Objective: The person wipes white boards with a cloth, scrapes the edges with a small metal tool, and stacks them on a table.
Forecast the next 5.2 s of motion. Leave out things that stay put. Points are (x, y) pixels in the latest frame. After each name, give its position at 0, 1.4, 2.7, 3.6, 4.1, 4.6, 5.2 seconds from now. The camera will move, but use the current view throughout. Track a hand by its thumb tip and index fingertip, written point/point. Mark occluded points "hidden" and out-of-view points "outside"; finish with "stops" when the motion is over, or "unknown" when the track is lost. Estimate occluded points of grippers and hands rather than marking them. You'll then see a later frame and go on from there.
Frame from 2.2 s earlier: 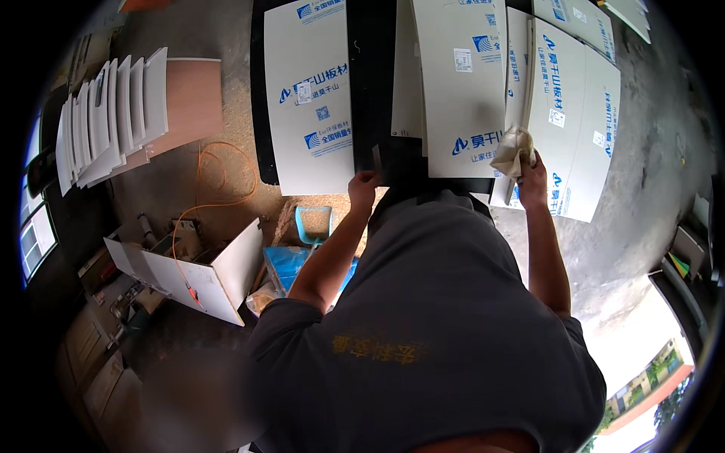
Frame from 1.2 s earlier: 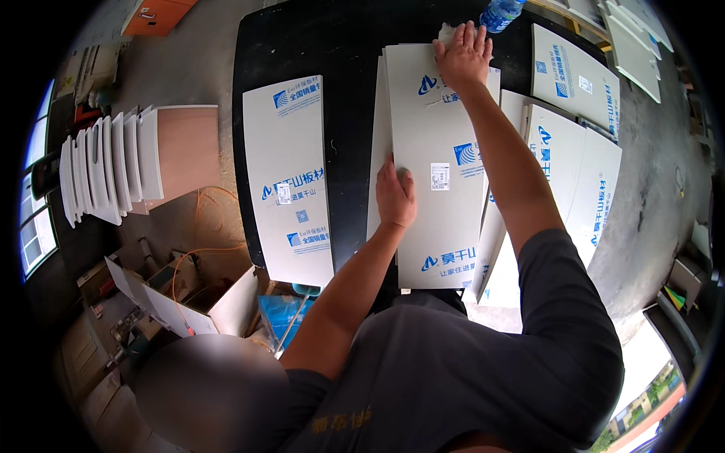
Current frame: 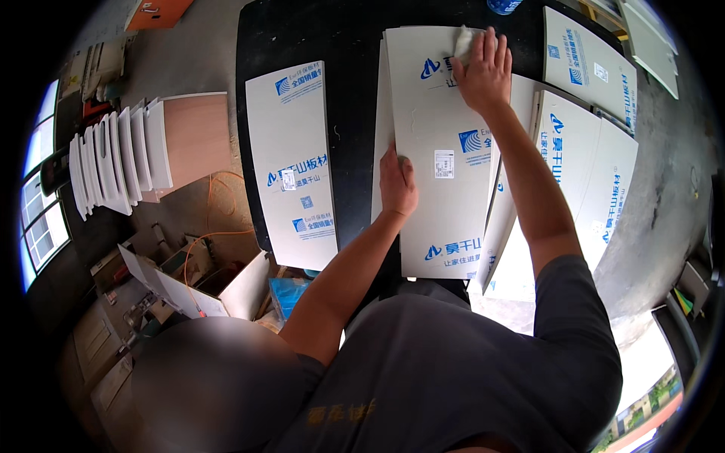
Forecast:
crumpled off-white cloth: (469, 45) (455, 249) (465, 227) (483, 254) (420, 273) (449, 256) (469, 24)
white board with blue print: (443, 156) (443, 156) (443, 156) (465, 141) (405, 144) (438, 140) (442, 153)
left hand: (410, 159)/(396, 140) (442, 139)/(431, 105) (436, 147)/(425, 113) (456, 193)/(442, 157) (398, 229)/(393, 177) (415, 153)/(391, 127) (416, 155)/(393, 131)
right hand: (450, 58)/(474, 31) (430, 258)/(457, 237) (447, 234)/(477, 212) (483, 255)/(486, 252) (438, 271)/(429, 266) (438, 260)/(464, 242) (448, 30)/(482, 10)

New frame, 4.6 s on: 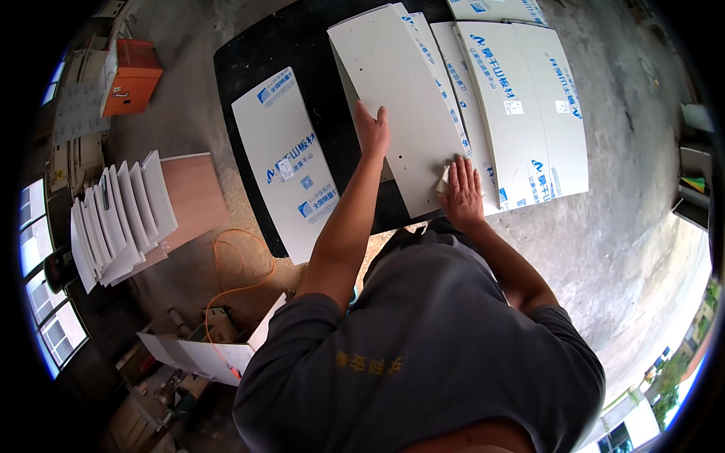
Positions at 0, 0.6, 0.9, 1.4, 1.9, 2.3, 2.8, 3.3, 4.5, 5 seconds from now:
crumpled off-white cloth: (449, 181) (382, 5) (383, 5) (385, 3) (364, 31) (341, 37) (339, 35) (425, 198) hidden (569, 213)
white board with blue print: (402, 113) (401, 99) (396, 101) (401, 99) (403, 104) (416, 104) (421, 105) (429, 141) (454, 85) (551, 104)
left hand: (382, 108)/(356, 99) (382, 104)/(358, 97) (380, 109)/(355, 103) (383, 113)/(356, 101) (382, 112)/(358, 99) (426, 206)/(417, 203) (427, 216)/(425, 220) (380, 197)/(419, 206) (440, 153)/(421, 138) (544, 146)/(540, 136)
right hand: (441, 191)/(454, 161) (370, 15)/outside unknown

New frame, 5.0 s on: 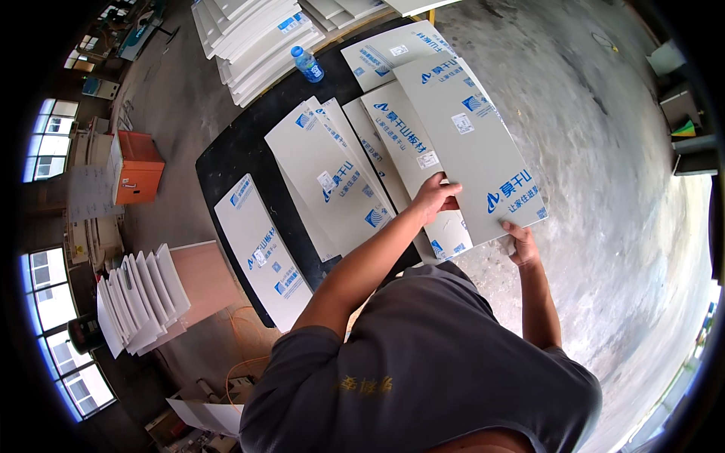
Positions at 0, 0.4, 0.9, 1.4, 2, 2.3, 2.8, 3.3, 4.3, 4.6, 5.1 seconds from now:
crumpled off-white cloth: (510, 243) (517, 255) (369, 246) (364, 178) (278, 136) (307, 176) (400, 231) (397, 239) (388, 252) (407, 233) (402, 214)
white board with blue print: (470, 138) (483, 130) stops
white board with blue print: (326, 179) (326, 179) (326, 179) (331, 185) (366, 185) (366, 185) (366, 185) (360, 185) (359, 186) (325, 197) (363, 180)
left hand: (460, 187)/(460, 177) (442, 195)/(437, 181) (329, 211)/(309, 202) (334, 194)/(306, 185) (328, 200)/(305, 190) (288, 209)/(279, 208) (341, 236)/(343, 241) (361, 255)/(363, 264) (345, 228)/(340, 221) (318, 228)/(310, 227) (365, 249)/(351, 229)
right hand: (504, 225)/(500, 210) (510, 251)/(504, 245) (372, 266)/(356, 251) (359, 197)/(358, 167) (270, 156)/(264, 137) (305, 202)/(293, 183) (398, 250)/(394, 221) (402, 256)/(384, 235) (397, 259)/(374, 251) (399, 217)/(391, 209) (396, 201)/(392, 182)

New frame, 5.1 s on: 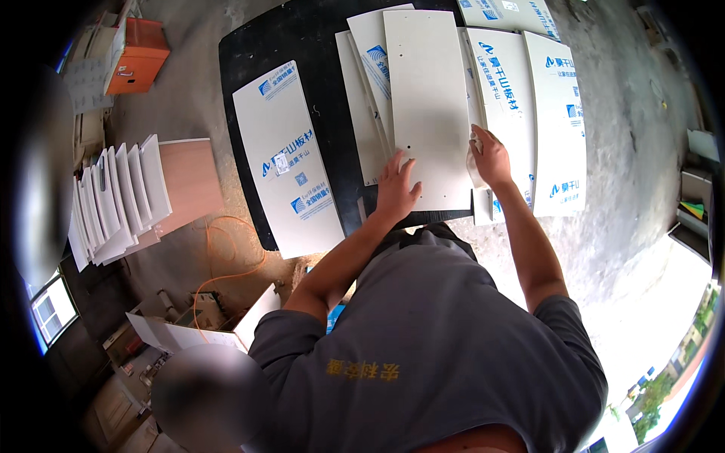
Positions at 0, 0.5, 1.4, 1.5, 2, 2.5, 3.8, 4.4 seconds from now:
crumpled off-white cloth: (475, 162) (460, 111) (404, 19) (442, 21) (449, 19) (407, 23) (439, 197) (452, 189)
white board with blue print: (429, 111) (428, 111) (428, 111) (428, 111) (434, 108) (440, 113) (440, 143) (427, 115)
left hand: (418, 186)/(411, 159) (415, 117)/(396, 93) (415, 123)/(397, 94) (414, 125)/(396, 96) (417, 124)/(398, 95) (415, 181)/(400, 153) (394, 182)/(405, 201) (420, 206)/(413, 202)
right hand: (473, 147)/(475, 126) (435, 131)/(455, 102) (368, 34)/(384, 10) (409, 27)/(428, 7) (413, 24)/(433, 4) (378, 45)/(383, 18) (423, 234)/(415, 205) (439, 211)/(446, 181)

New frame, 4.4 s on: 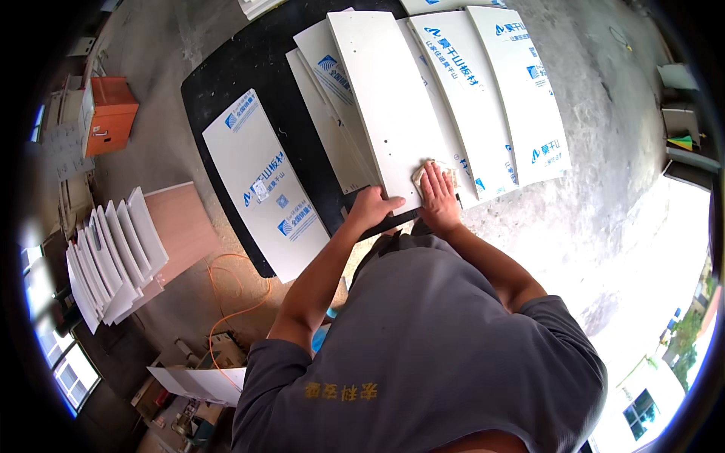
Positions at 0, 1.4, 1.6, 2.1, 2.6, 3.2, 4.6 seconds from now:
crumpled off-white cloth: (432, 178) (550, 135) (544, 127) (547, 128) (554, 121) (449, 153) (344, 22)
white board with blue print: (391, 111) (450, 97) (456, 98) (469, 104) (477, 99) (488, 94) (488, 94)
left hand: (402, 201)/(395, 199) (455, 147)/(447, 137) (470, 144)/(461, 145) (479, 143)/(472, 135) (471, 111)/(450, 93) (364, 119)/(334, 105) (369, 125)/(338, 107)
right hand: (424, 202)/(424, 171) (555, 118)/(559, 106) (544, 107)/(543, 92) (547, 110)/(547, 96) (557, 107)/(561, 96) (417, 166)/(423, 133) (335, 30)/(340, 10)

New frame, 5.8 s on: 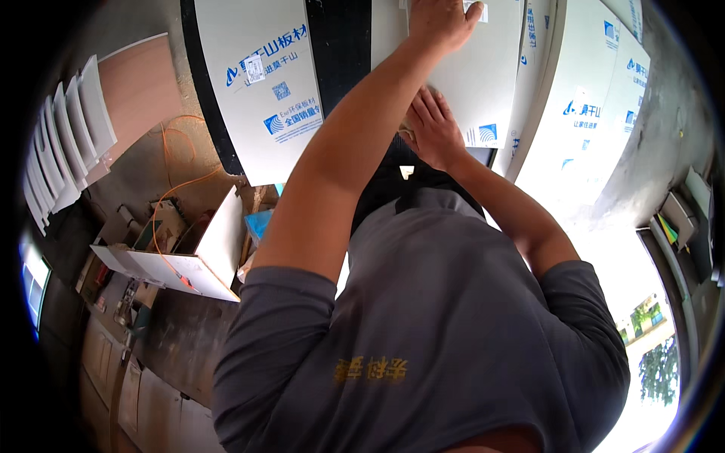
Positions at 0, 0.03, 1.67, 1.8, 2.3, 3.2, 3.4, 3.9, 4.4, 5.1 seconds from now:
crumpled off-white cloth: (413, 117) (413, 128) (508, 148) (501, 171) (493, 121) outside outside outside (453, 58) (460, 122)
white board with blue print: (467, 45) (467, 45) (466, 37) (448, 38) (443, 37) (451, 58) stops
left hand: (472, 5)/outside (470, 9)/outside (465, 92)/(432, 56) (467, 66)/(444, 39) (428, 35)/(405, 2) (432, 40)/(405, 8) (433, 42)/(404, 9) (432, 41)/(407, 8) (427, 6)/outside (450, 32)/outside
right hand: (409, 126)/(412, 89) (414, 135)/(419, 98) (536, 138)/(514, 127) (519, 156)/(491, 144) (491, 126)/(507, 101) outside outside outside (402, 78)/(408, 39) (417, 135)/(440, 103)

